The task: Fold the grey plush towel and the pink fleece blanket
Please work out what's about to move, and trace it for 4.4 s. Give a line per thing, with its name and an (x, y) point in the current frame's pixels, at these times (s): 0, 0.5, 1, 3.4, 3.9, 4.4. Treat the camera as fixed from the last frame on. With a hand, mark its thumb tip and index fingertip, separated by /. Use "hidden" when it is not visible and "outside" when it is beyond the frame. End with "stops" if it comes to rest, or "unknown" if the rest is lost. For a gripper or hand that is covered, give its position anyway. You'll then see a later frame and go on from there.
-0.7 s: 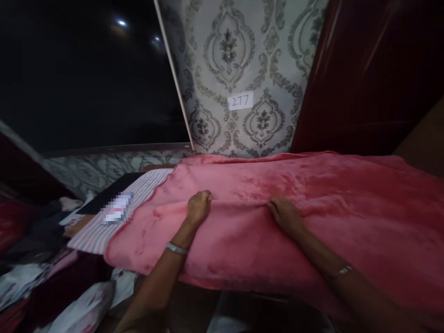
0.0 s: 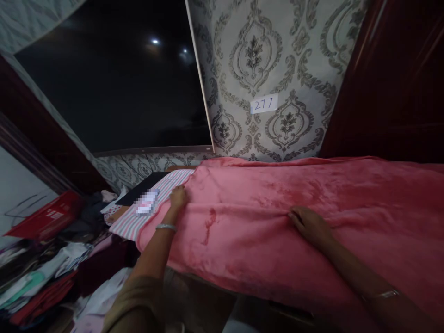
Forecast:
pink fleece blanket: (291, 227) (293, 228) (296, 224) (299, 182) (320, 219) (323, 234)
left hand: (187, 193)/(187, 190) (173, 188)/(172, 185) unknown
right hand: (290, 213)/(289, 219) (292, 211)/(292, 217) (307, 205)/(304, 208) outside outside (327, 177)/(320, 179)

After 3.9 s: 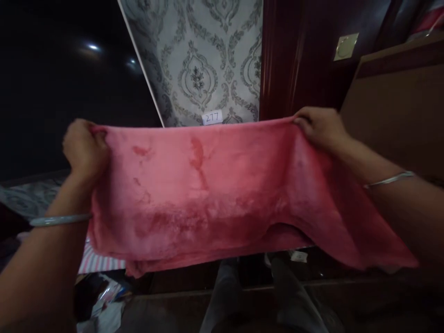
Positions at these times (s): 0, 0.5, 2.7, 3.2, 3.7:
pink fleece blanket: (239, 192) (255, 209) (237, 202) (236, 204) (244, 207)
left hand: (102, 134)/(93, 134) (179, 184)/(177, 180) unknown
right hand: (294, 120)/(291, 120) (256, 169)/(254, 172) (341, 198)/(332, 191) (342, 200)/(331, 195) (339, 198)/(330, 200)

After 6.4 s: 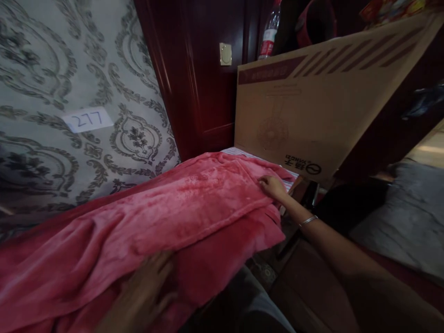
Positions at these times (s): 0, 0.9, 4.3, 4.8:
pink fleece blanket: (156, 231) (152, 243) (162, 223) (179, 211)
left hand: (167, 266)/(166, 251) (149, 268)/(149, 260) (226, 216)/(224, 215) (268, 199)/(262, 194)
right hand: (261, 182)/(256, 182) (267, 200)/(261, 195) (235, 171)/(233, 174) (242, 150)/(238, 149)

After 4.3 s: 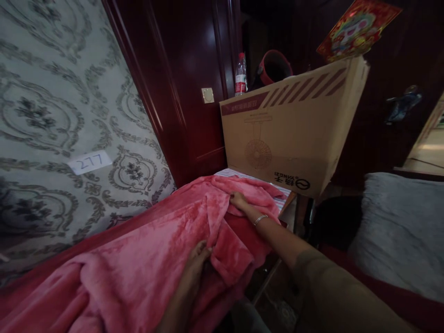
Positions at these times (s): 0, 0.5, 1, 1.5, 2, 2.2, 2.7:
pink fleece blanket: (153, 259) (171, 243) (176, 244) (166, 252) (168, 255) (167, 254) (165, 261)
left hand: (215, 246)/(214, 244) (256, 223)/(253, 218) (239, 261)/(245, 252) (221, 278)/(226, 278) (239, 278)/(242, 281) (237, 283)/(240, 286) (235, 286)/(241, 281)
right hand: (228, 194)/(226, 197) (233, 173)/(229, 172) (248, 187)/(244, 185) (276, 230)/(276, 236) (284, 224)/(286, 229) (282, 231)/(285, 236) (287, 227)/(291, 233)

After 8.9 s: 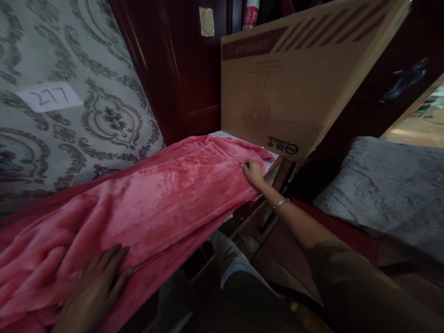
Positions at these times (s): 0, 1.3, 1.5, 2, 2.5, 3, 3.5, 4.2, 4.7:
pink fleece blanket: (139, 220) (139, 219) (139, 219) (139, 219) (148, 205) (155, 201) (169, 202) stops
right hand: (242, 167)/(241, 168) (215, 196)/(212, 184) (215, 197)/(212, 184) (219, 170)/(214, 166) (208, 145)/(212, 143) (213, 143)/(214, 144) (211, 145)/(212, 145) (209, 147)/(210, 146) (208, 147)/(209, 145)

